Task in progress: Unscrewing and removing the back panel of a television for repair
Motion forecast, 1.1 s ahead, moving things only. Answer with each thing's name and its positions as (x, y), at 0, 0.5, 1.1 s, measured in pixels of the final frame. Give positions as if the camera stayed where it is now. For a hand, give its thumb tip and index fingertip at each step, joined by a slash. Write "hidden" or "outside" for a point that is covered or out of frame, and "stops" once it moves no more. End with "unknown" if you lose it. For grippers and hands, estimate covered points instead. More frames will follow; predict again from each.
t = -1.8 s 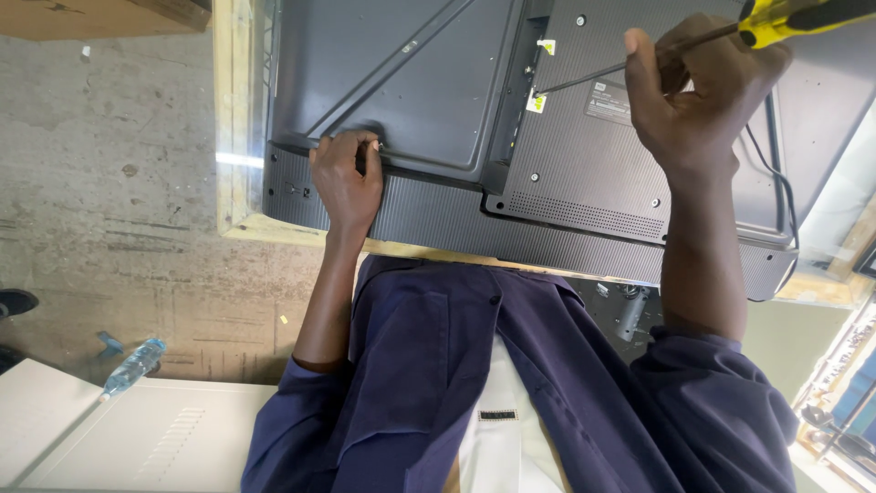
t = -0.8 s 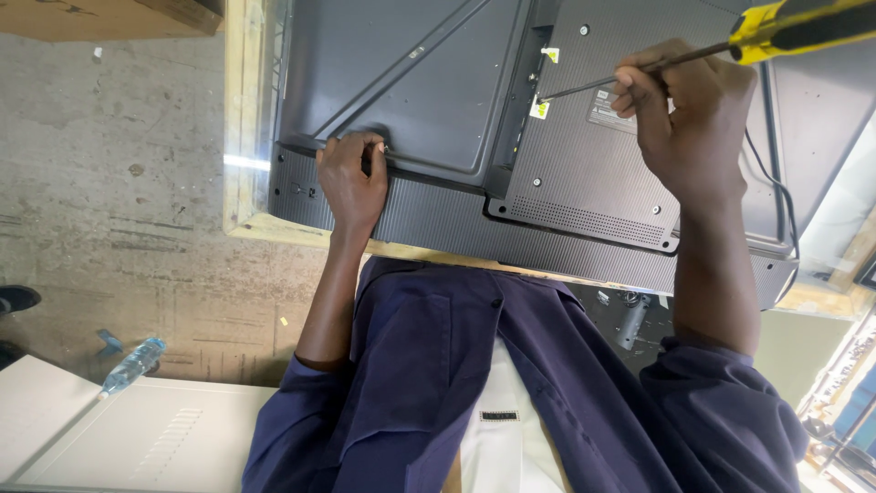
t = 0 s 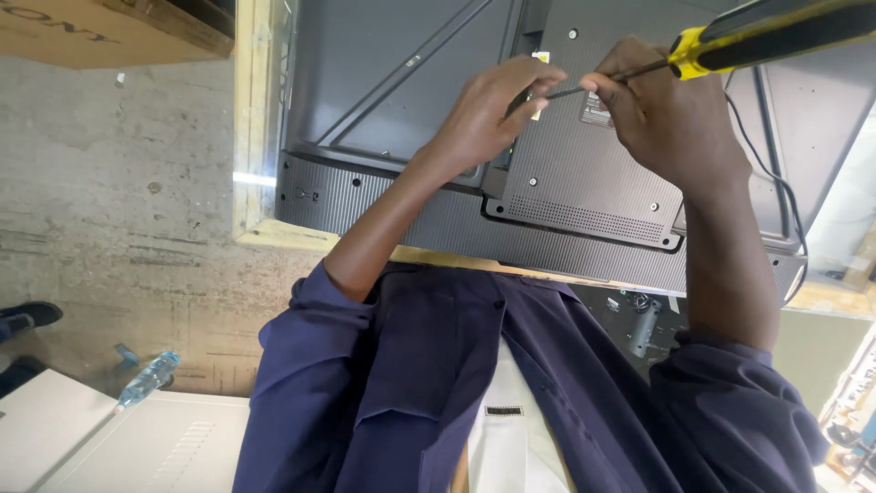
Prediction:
long screwdriver with yellow and black handle: (664, 63) (657, 76) (687, 63)
left hand: (547, 96)/(563, 80) (589, 100)/(572, 111) (555, 89)/(561, 109)
right hand: (584, 77)/(604, 88) (588, 95)/(617, 119) (601, 61)/(623, 91)

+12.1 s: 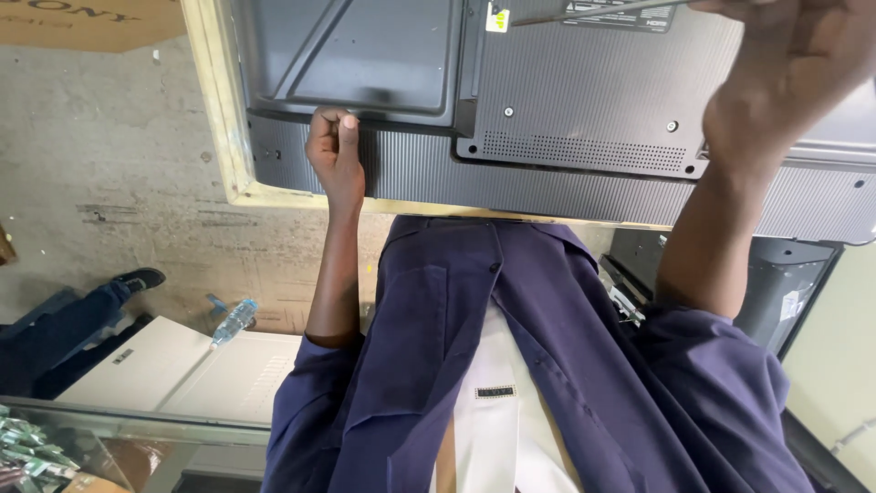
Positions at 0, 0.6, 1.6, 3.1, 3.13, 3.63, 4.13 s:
long screwdriver with yellow and black handle: hidden (793, 177) (641, 346) outside outside outside outside
left hand: (346, 119)/(353, 129) (526, 168)/(528, 165) (475, 306)/(478, 304) (716, 230)/(754, 190) (722, 229)/(760, 181) (734, 232)/(772, 144) (749, 235)/(763, 153)

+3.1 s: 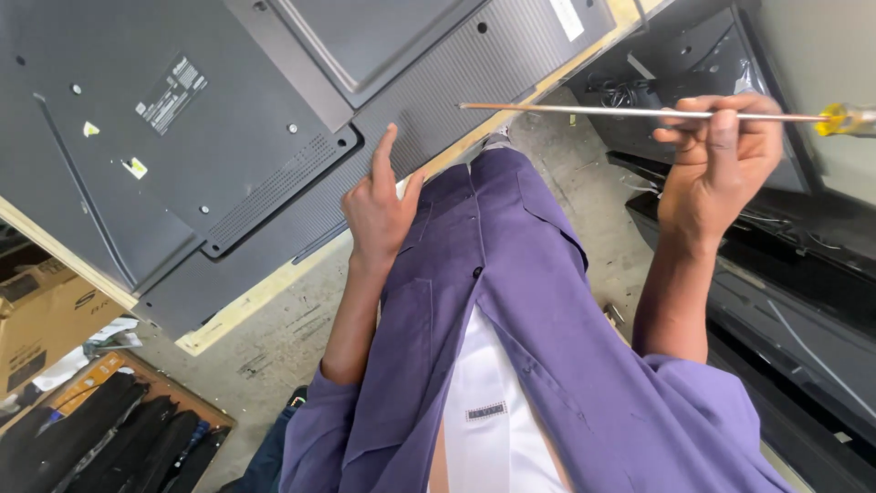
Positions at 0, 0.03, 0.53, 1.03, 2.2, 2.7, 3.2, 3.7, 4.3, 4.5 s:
long screwdriver with yellow and black handle: (698, 115) (713, 103) outside outside outside (499, 23) (456, 75) (401, 50) (370, 57) (334, 87)
left hand: (423, 169)/(388, 130) (431, 164)/(386, 119) (451, 154)/(379, 77) (455, 150)/(384, 87) (359, 170)/(344, 157) (272, 192)/(274, 185) (247, 192)/(264, 188) (249, 191)/(249, 224) (232, 203)/(245, 234) (225, 210)/(248, 231)
right hand: (722, 109)/(721, 107) (744, 97)/(742, 96) outside outside outside (589, 8)/(582, 11) (488, 52)/(514, 42) (428, 15)/(445, 27) (405, 20)/(393, 24) (355, 61)/(352, 65)

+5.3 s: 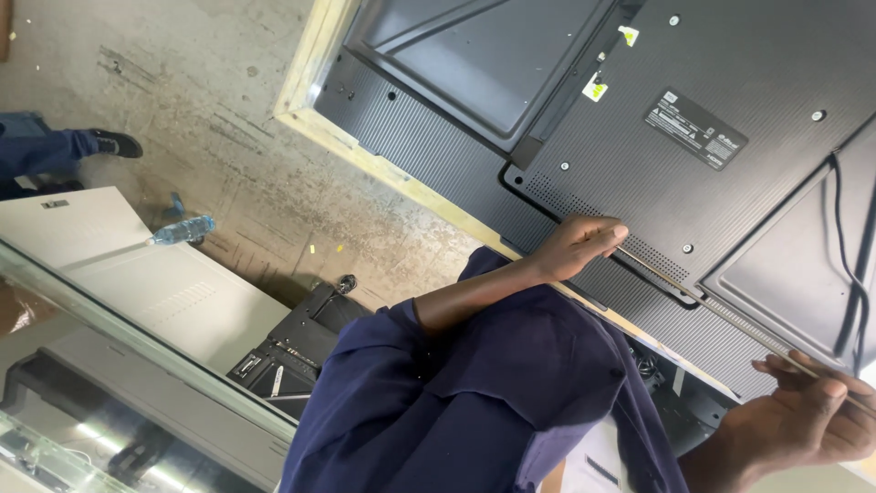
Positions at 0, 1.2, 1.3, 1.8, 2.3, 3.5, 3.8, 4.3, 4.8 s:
long screwdriver with yellow and black handle: (766, 344) (821, 468) (769, 412) (674, 392) (718, 427) (754, 459) (758, 456) (720, 411) (716, 412)
bunch of small screws: hidden (644, 312) (653, 320) (701, 362) (750, 404) hidden hidden hidden hidden
left hand: (621, 231)/(601, 256) (646, 309)/(684, 308) (652, 326)/(694, 325) (699, 350)/(724, 356) (723, 431)/(796, 389) (755, 467)/(819, 441) (758, 462)/(821, 436) (717, 401)/(784, 390) (713, 402)/(776, 389)
right hand: (841, 380)/(824, 370) (790, 456)/(776, 421) (754, 411)/(749, 390) (683, 424)/(689, 408) (746, 425)/(753, 419) outside/(829, 486) outside outside outside

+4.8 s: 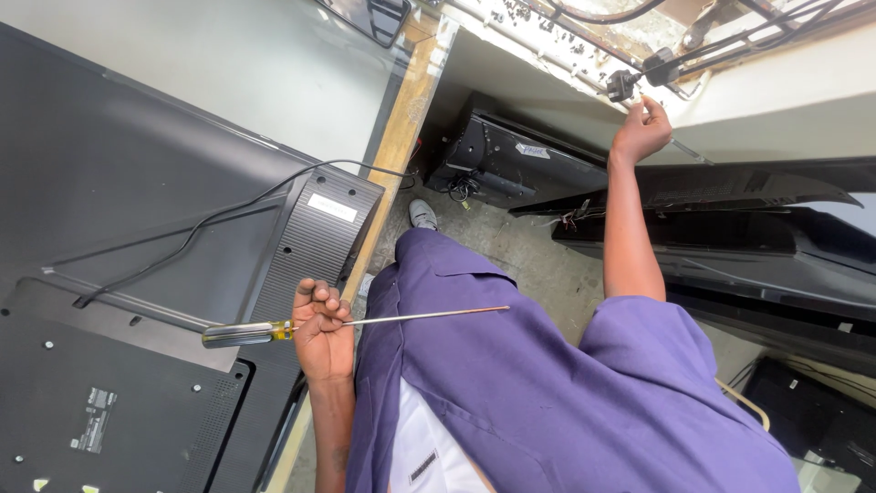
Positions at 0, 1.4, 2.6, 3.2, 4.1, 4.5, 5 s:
long screwdriver with yellow and black handle: (350, 323) (358, 137) (280, 111) (274, 138) (284, 117) stops
left hand: (341, 329)/(311, 282) (320, 311)/(248, 291) (206, 439)/(170, 455) (214, 429)/(179, 441) outside outside outside
right hand: (639, 105)/(643, 99) (410, 189)/(400, 191) (345, 138)/(337, 135) (318, 151)/(303, 148) (226, 266)/(201, 253) (167, 430)/(132, 412) (175, 419)/(144, 399)

